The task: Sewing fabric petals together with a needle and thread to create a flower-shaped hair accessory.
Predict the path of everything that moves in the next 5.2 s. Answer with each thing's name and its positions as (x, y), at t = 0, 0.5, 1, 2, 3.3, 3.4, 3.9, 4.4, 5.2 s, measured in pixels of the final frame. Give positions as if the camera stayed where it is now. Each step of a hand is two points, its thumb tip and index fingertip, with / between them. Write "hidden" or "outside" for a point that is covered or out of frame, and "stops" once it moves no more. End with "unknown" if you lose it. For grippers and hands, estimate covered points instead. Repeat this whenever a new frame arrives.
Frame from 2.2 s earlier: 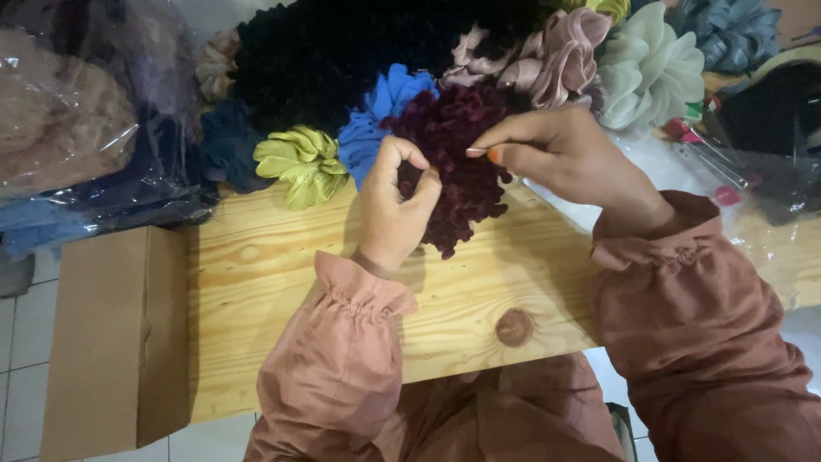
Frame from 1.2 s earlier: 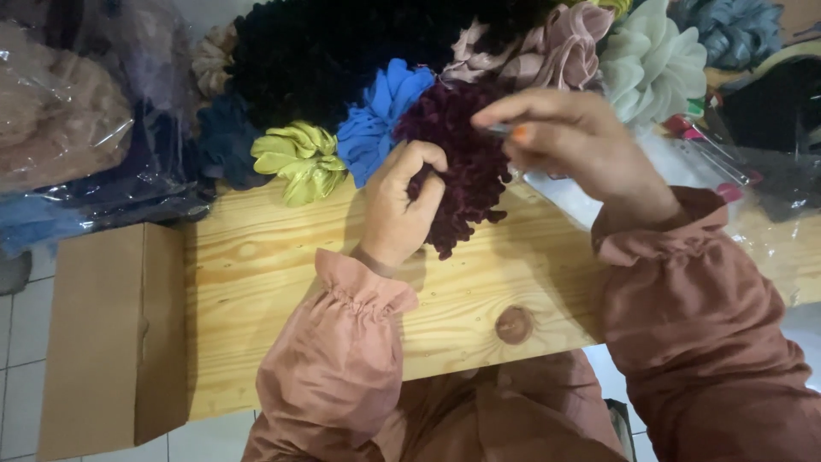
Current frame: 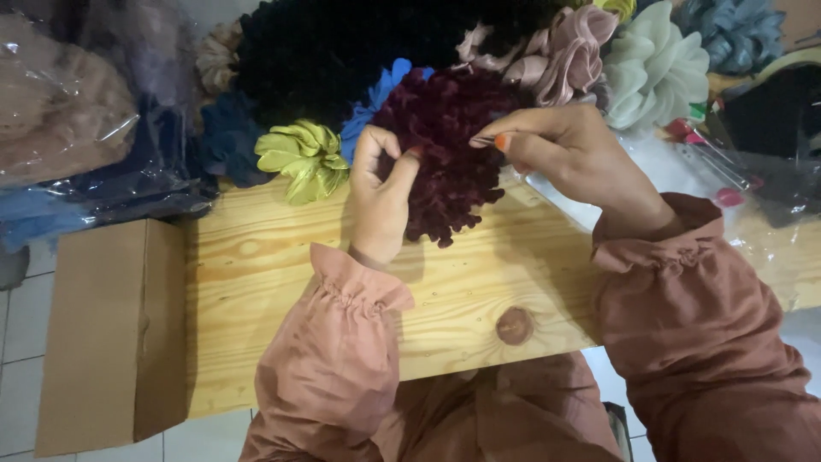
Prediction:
maroon fabric flower: (446, 151) (453, 153) (457, 163) (452, 169) (465, 172) (466, 172) (465, 168) (463, 169) (468, 184)
small metal needle tool: (484, 140) (474, 161) (485, 132) (488, 136) (485, 156) (485, 156) (481, 153) (476, 152) (496, 118)
left hand: (413, 153)/(397, 157) (433, 157)/(425, 111) (455, 172)/(455, 162) (445, 169)/(415, 152) (446, 175)/(417, 137) (443, 175)/(416, 138) (451, 178)/(425, 138) (455, 180)/(429, 139) (465, 165)/(451, 154)
right hand: (501, 140)/(479, 140) (488, 163)/(462, 140) (499, 132)/(474, 124) (503, 137)/(481, 128) (500, 156)/(468, 150) (498, 159)/(470, 153) (497, 159)/(472, 149) (493, 157)/(472, 150) (511, 117)/(487, 117)

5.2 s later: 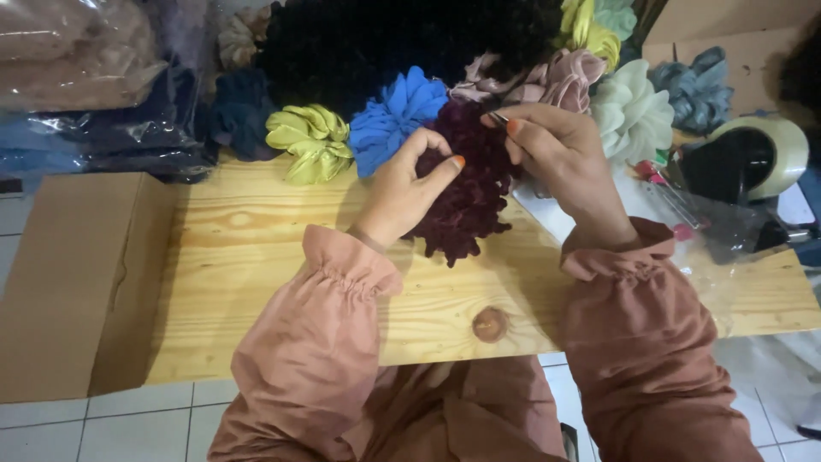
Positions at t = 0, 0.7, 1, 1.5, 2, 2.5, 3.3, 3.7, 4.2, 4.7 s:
maroon fabric flower: (463, 180) (456, 159) (459, 159) (462, 160) (460, 164) (457, 166) (453, 163) (445, 155) (447, 164) (448, 164)
small metal needle tool: (498, 119) (486, 129) (465, 152) (486, 132) (491, 130) (475, 148) (472, 146) (477, 145) (475, 138) (496, 132)
left hand: (464, 161)/(451, 151) (447, 158)/(433, 131) (448, 159)/(433, 98) (451, 170)/(451, 145) (449, 171)/(457, 145) (454, 147)/(436, 156) (443, 158)/(429, 151) (423, 146)/(408, 132) (436, 154)/(418, 103) (435, 157)/(428, 118)
right hand: (511, 119)/(489, 118) (492, 136)/(478, 117) (476, 155)/(460, 139) (498, 137)/(479, 136) (502, 134)/(480, 141) (487, 153)/(467, 149) (484, 154)/(469, 148) (488, 153)/(471, 150) (487, 148)/(473, 126) (507, 138)/(484, 127)

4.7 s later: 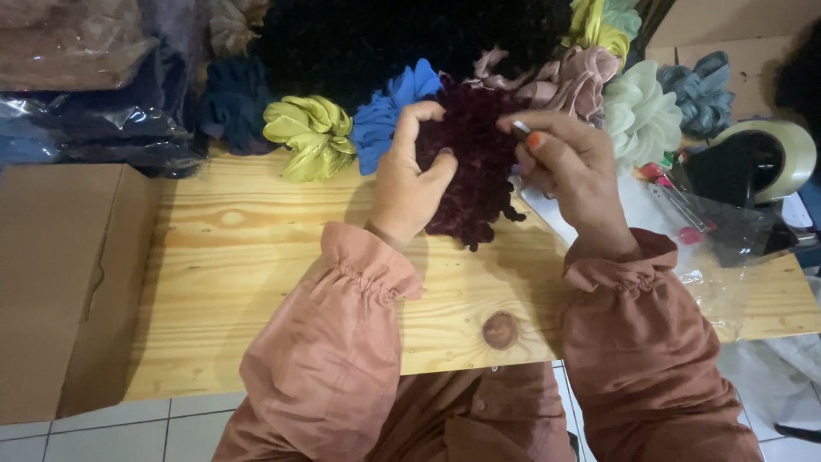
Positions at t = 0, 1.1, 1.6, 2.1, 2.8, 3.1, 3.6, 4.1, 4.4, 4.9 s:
small metal needle tool: (521, 128) (501, 143) (499, 138) (485, 153) (502, 148) (495, 163) (498, 146) (504, 146) (520, 134) (508, 138)
left hand: (453, 154)/(447, 112) (470, 172)/(452, 141) (454, 149)/(433, 129) (442, 123)/(422, 122) (459, 156)/(447, 122) (476, 149)/(457, 118) (468, 154)/(456, 112) (460, 153)/(448, 114) (454, 163)/(463, 141) (445, 164)/(454, 125)
right hand: (533, 135)/(507, 123) (514, 147)/(497, 140) (513, 146)/(490, 135) (502, 158)/(484, 139) (517, 155)/(496, 127) (508, 167)/(487, 144) (515, 154)/(495, 139) (519, 150)/(500, 137) (533, 140)/(507, 123) (525, 142)/(501, 135)

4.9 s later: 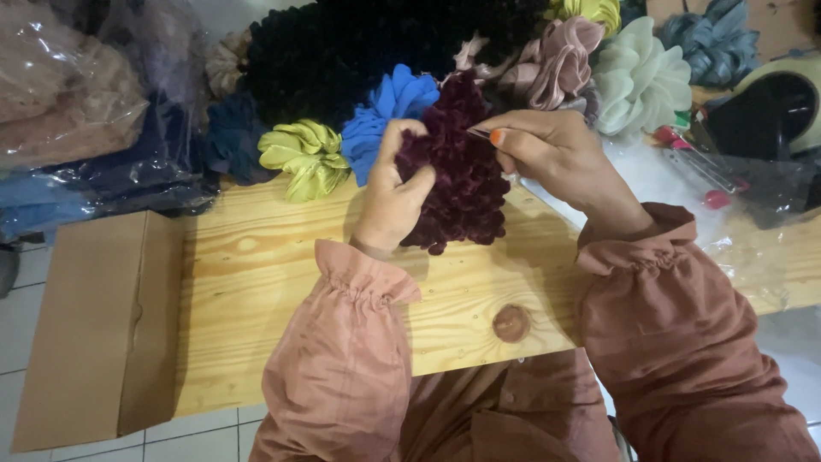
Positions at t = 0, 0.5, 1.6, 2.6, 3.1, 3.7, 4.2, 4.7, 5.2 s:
maroon fabric flower: (457, 168) (458, 168) (452, 159) (447, 149) (455, 157) (465, 151) (458, 148) stops
small metal needle tool: (481, 132) (479, 135) (468, 154) (500, 124) (473, 158) (487, 139) (487, 130) (480, 136) (495, 130)
left hand: (428, 166)/(428, 128) (428, 169)/(449, 152) (430, 142)/(419, 163) (411, 152)/(388, 136) (419, 141)/(412, 143) (458, 180)/(442, 161) (438, 155)/(425, 138) (422, 143)/(417, 132) (422, 140)/(409, 133)
right hand: (498, 134)/(475, 130) (493, 136)/(470, 130) (484, 158)/(460, 144) (512, 131)/(489, 119) (488, 157)/(461, 143) (502, 140)/(479, 132) (501, 132)/(479, 135) (494, 139)/(475, 130) (505, 132)/(482, 130)

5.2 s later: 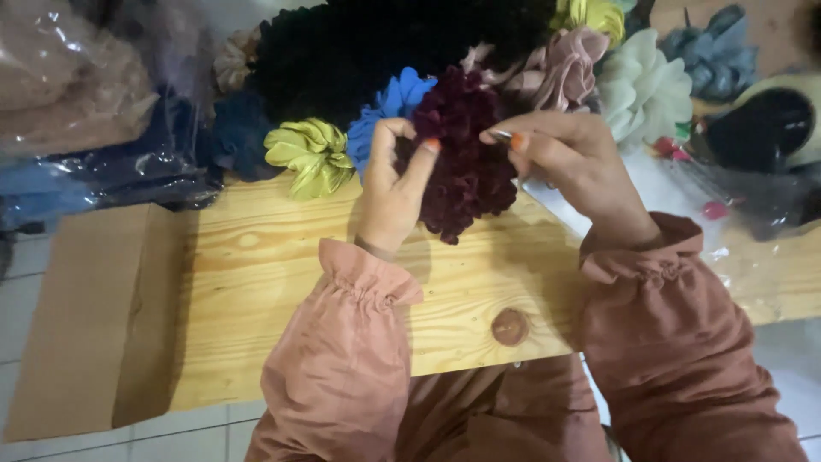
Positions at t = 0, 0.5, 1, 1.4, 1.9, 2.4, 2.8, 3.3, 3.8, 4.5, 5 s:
maroon fabric flower: (462, 154) (463, 163) (461, 163) (462, 165) (459, 161) (454, 160) (456, 158) (464, 158) (468, 157) (477, 159) (477, 163)
small metal needle tool: (502, 135) (481, 149) (478, 156) (481, 150) (497, 146) (477, 154) (480, 151) (487, 153) (480, 172) (500, 142) (490, 142)
left hand: (429, 143)/(416, 136) (454, 162)/(436, 142) (450, 159)/(434, 142) (447, 160)/(434, 153) (448, 161)/(429, 147) (438, 166)/(427, 140) (430, 170)/(423, 140) (434, 173)/(440, 129) (451, 158)/(440, 152) (449, 180)/(464, 155) (454, 183)/(469, 169)
right hand: (512, 137)/(489, 135) (490, 152)/(467, 142) (489, 162)/(473, 142) (493, 155)/(473, 144) (508, 155)/(484, 131) (490, 159)/(466, 145) (491, 157)/(473, 148) (499, 162)/(475, 142) (499, 178)/(476, 165) (516, 145)/(491, 135) (504, 148)/(486, 137)

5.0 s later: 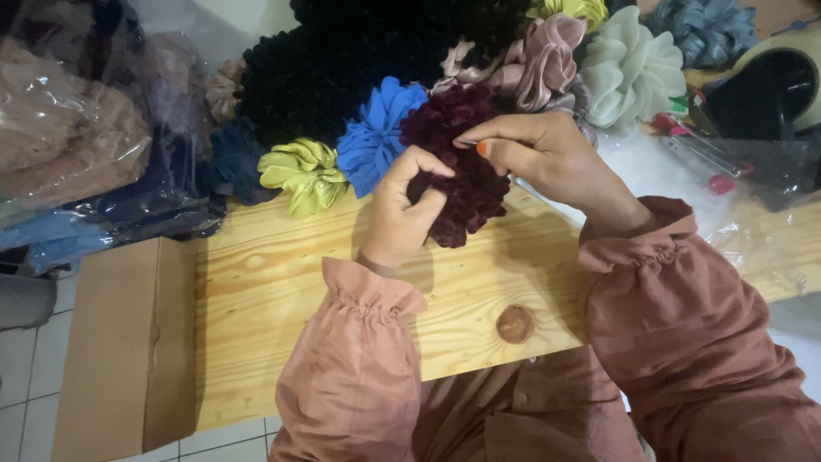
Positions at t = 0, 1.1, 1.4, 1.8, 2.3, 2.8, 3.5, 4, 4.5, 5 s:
small metal needle tool: (467, 142) (475, 127) (479, 134) (464, 147) (481, 126) (464, 153) (476, 146) (464, 158) (470, 148) (470, 144)
left hand: (438, 186)/(451, 171) (448, 182)/(432, 177) (439, 176)/(446, 130) (451, 181)/(454, 130) (429, 169)/(407, 128) (429, 174)/(406, 142) (434, 176)/(426, 137) (442, 164)/(421, 151) (441, 173)/(431, 161) (435, 172)/(424, 160)
right hand: (482, 147)/(463, 138) (494, 130)/(470, 114) (491, 137)/(468, 131) (478, 147)/(458, 140) (489, 130)/(467, 120) (477, 156)/(453, 153) (487, 151)/(463, 145) (479, 162)/(456, 154) (487, 148)/(468, 149) (487, 144)/(465, 143)

